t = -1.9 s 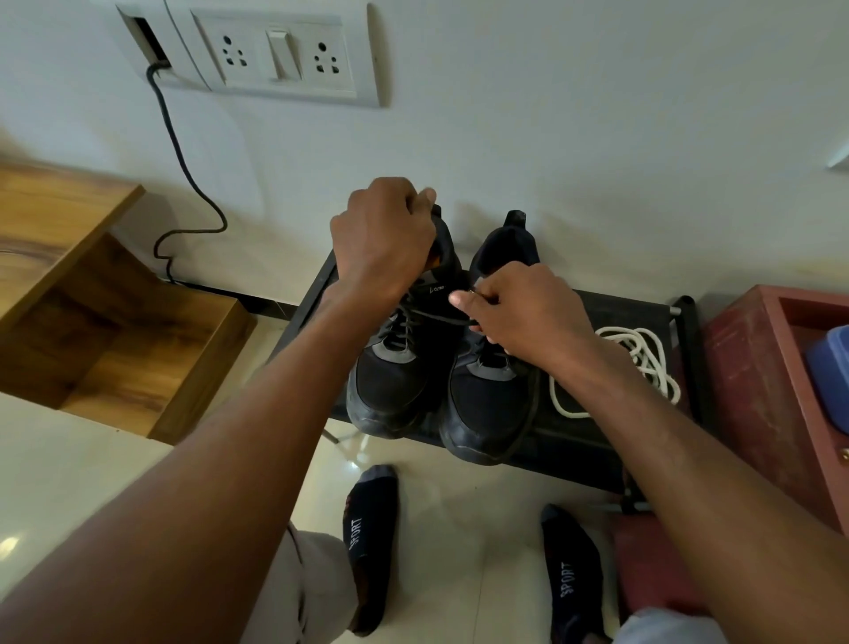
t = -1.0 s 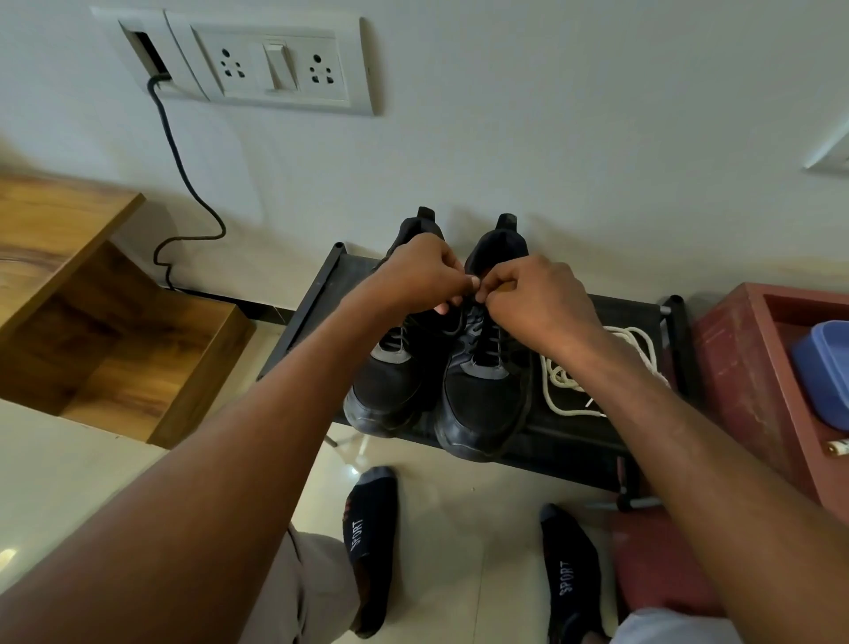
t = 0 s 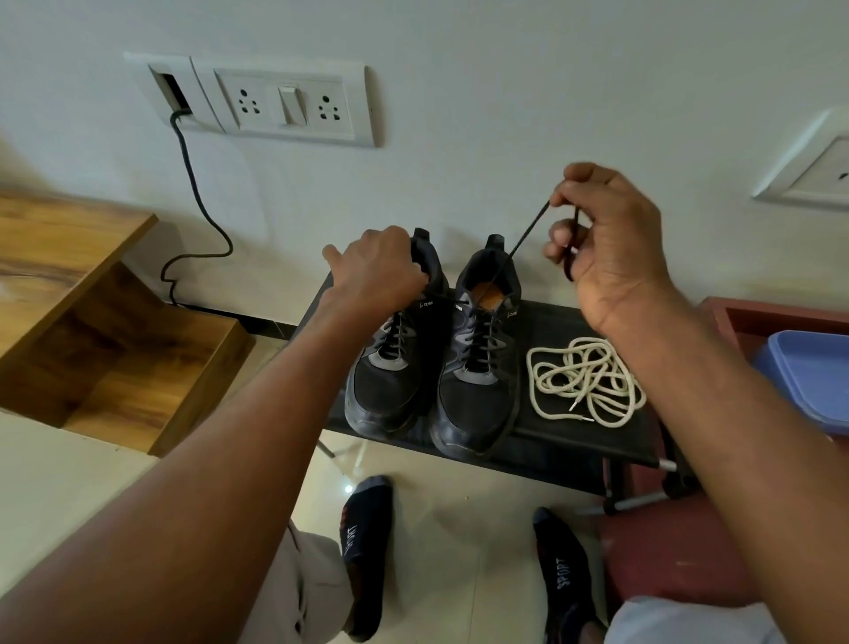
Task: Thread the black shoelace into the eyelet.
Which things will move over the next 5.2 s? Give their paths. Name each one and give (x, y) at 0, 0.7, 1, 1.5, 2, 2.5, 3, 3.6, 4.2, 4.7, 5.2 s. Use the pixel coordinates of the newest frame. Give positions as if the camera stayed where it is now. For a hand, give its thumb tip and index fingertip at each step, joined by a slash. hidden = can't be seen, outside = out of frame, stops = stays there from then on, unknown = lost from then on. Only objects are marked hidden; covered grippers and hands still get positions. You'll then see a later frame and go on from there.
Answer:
black shoelace: (496, 281) (496, 298) (491, 307) (481, 319) (476, 323) (483, 323) (482, 324) (483, 323) (484, 335) (487, 332) (486, 326)
left hand: (412, 264)/(404, 265) (461, 268)/(453, 272) (499, 272)/(490, 294) (467, 277)/(473, 285) (472, 280)/(476, 292) (483, 292)/(488, 295) (481, 288)/(485, 296) (480, 294)/(500, 293) (495, 299)/(494, 305) (492, 294)/(502, 300) (498, 290)/(482, 315)
right hand: (558, 200)/(560, 180) (533, 257)/(520, 255) (516, 251)/(514, 258) (494, 307)/(487, 303) (502, 312)/(491, 304) (509, 307)/(495, 294) (511, 306)/(501, 297) (514, 308)/(499, 295) (525, 310)/(513, 291) (520, 313)/(516, 312) (511, 303)/(512, 308)

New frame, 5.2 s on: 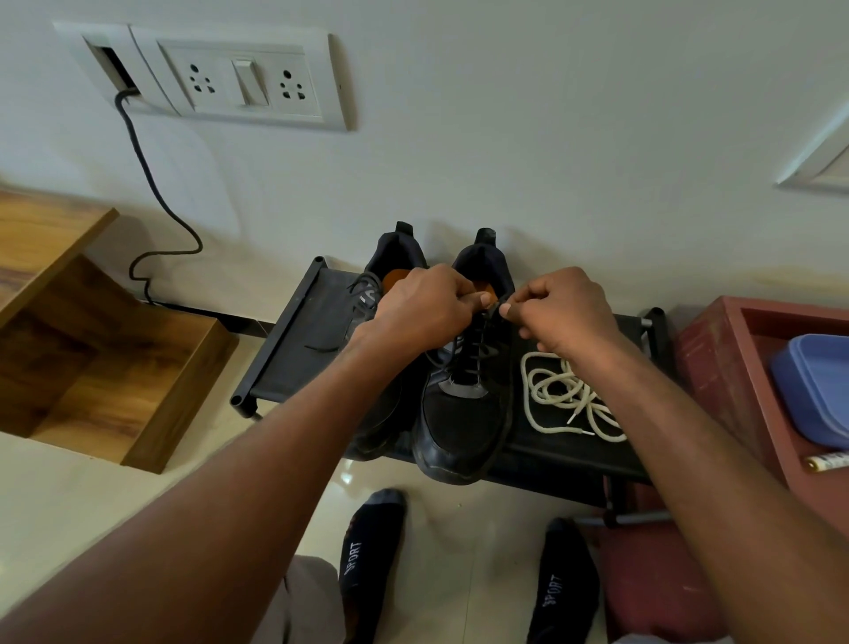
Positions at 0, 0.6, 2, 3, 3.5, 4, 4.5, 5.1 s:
left hand: (488, 292)/(471, 320) (488, 303)/(488, 310) (464, 281)/(470, 293) (451, 312)/(443, 299) (445, 308)/(444, 309) (437, 302)/(437, 302) (452, 307)/(441, 311) (452, 307)/(437, 319)
right hand: (503, 306)/(504, 312) (516, 322)/(510, 317) (524, 307)/(528, 322) (502, 324)/(510, 331) (510, 312)/(512, 318) (532, 307)/(530, 313) (546, 358)/(554, 330) (543, 322)/(541, 318)

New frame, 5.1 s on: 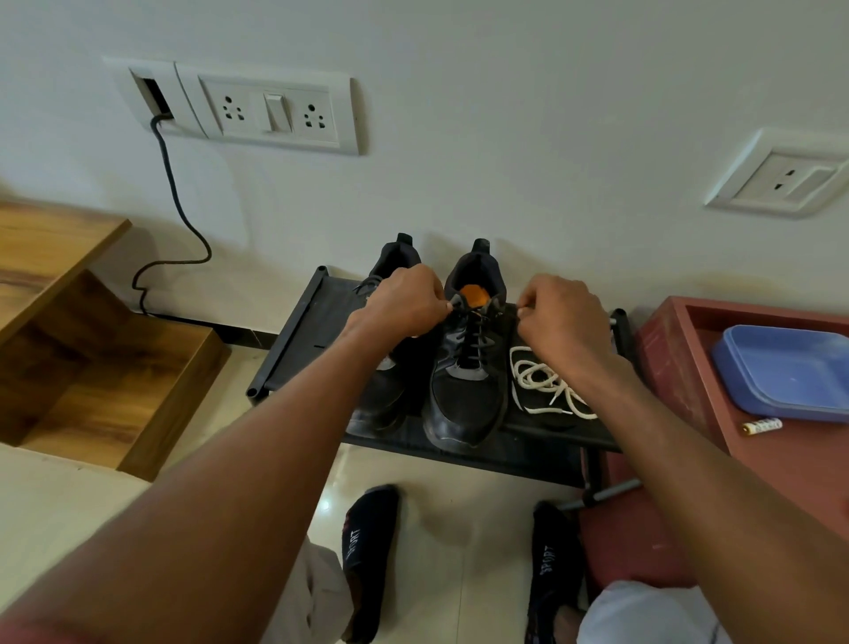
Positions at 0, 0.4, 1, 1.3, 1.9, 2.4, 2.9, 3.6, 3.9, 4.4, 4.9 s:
black shoelace: (476, 323) (475, 327) (481, 283) (489, 290) (518, 317) (508, 292) (521, 257) (524, 246) (519, 244) (500, 268) (474, 324)
left hand: (449, 304)/(436, 315) (459, 299)/(442, 317) (498, 106)/(503, 141) (509, 112)/(521, 136) (484, 306)/(470, 301) (475, 222)/(480, 227) (486, 55)/(499, 45) outside outside (480, 90)/(486, 110) (444, 298)/(439, 299)
right hand: (527, 316)/(525, 312) (490, 320)/(499, 331) (524, 156)/(516, 190) (522, 112)/(513, 143) (529, 209)/(519, 200) (549, 169)/(544, 165) (562, 83)/(567, 61) outside outside (553, 116)/(546, 113) (492, 290)/(483, 291)

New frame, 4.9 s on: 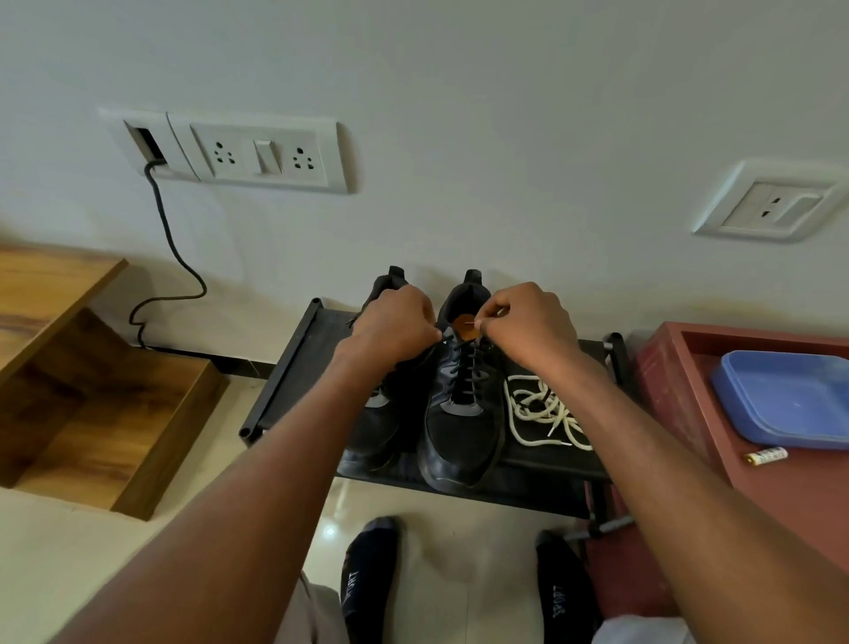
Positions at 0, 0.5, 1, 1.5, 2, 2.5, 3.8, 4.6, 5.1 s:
black shoelace: (467, 359) (468, 360) (468, 360) (469, 353) (473, 356) (475, 360) (474, 358) (473, 348) (488, 330)
left hand: (436, 332)/(431, 333) (448, 340)/(434, 346) (441, 335)/(435, 350) (419, 317)/(405, 335) (383, 322)/(363, 323) (419, 341)/(396, 348) (455, 327)/(442, 350) (484, 261)/(480, 282) (457, 279)/(471, 271)
right hand: (484, 323)/(475, 325) (494, 337)/(488, 323) (498, 343)/(496, 348) (540, 336)/(544, 337) (570, 354)/(576, 347) (542, 349)/(538, 354) (508, 352)/(522, 359) (483, 279)/(474, 303) (503, 251)/(497, 267)

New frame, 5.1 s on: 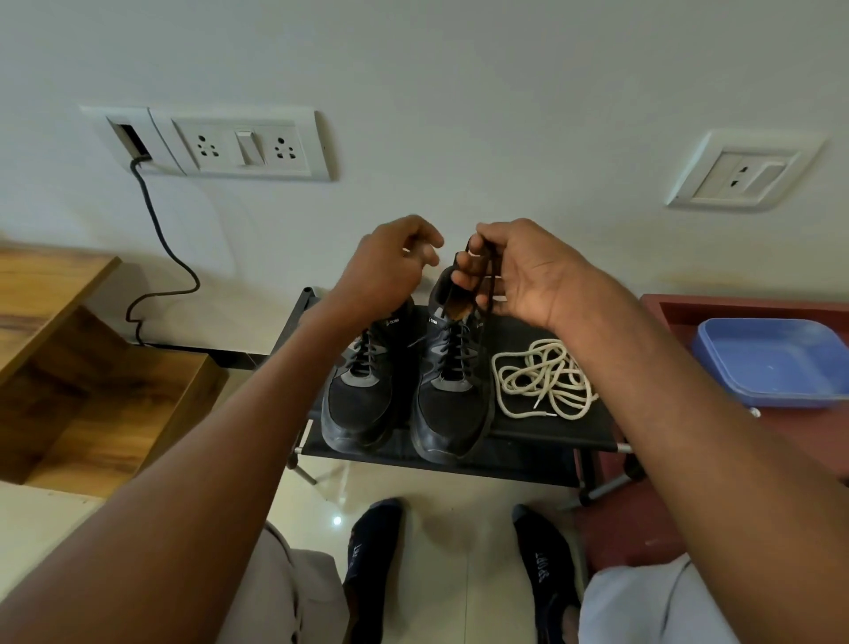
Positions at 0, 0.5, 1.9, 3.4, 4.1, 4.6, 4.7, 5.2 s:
black shoelace: (467, 305) (468, 238) (455, 332) (449, 344) (442, 333) (429, 304) (441, 310) (456, 310)
left hand: (437, 258)/(450, 251) (468, 299)/(475, 317) (395, 322)/(387, 334) (452, 273)/(446, 324) (453, 293)/(441, 323) (438, 226)/(441, 275) (443, 207)/(442, 275) (451, 284)/(462, 278)
right hand: (478, 229)/(472, 244) (508, 67)/(486, 86) (531, 355)/(548, 350) (458, 324)/(449, 331) (448, 321)/(442, 321) (435, 280)/(429, 277) (444, 262)/(436, 257) (472, 299)/(458, 293)

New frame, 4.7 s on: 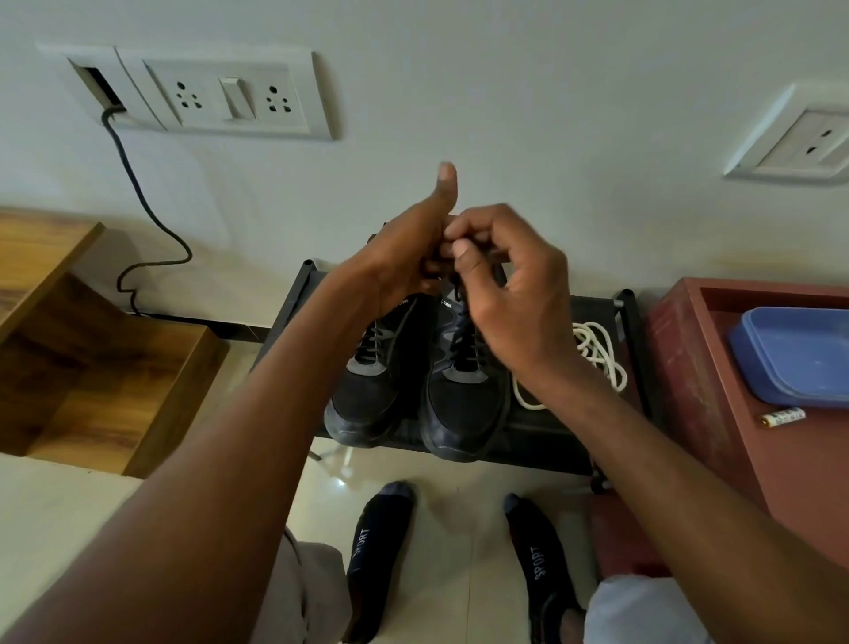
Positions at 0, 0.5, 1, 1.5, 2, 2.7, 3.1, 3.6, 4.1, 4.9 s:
black shoelace: (460, 299) (475, 295) (469, 289) (469, 299) (470, 306) (471, 305) (472, 309) (474, 306) (477, 309) (476, 300)
left hand: (465, 176)/(462, 257) (470, 265)/(483, 258) (464, 221)/(471, 242) (471, 224)/(470, 250) (450, 299)/(439, 292) (451, 288)/(446, 288) (435, 284)/(420, 295) (453, 244)/(444, 280) (461, 242)/(463, 270) (485, 275)/(483, 291)
right hand: (465, 243)/(457, 237) (493, 282)/(477, 276) (478, 220)/(468, 282) (476, 248)/(487, 230) (490, 323)/(501, 289) (499, 299)/(492, 284) (513, 292)/(510, 298) (481, 266)/(483, 282) (511, 271)/(502, 278) (501, 274)/(488, 275)

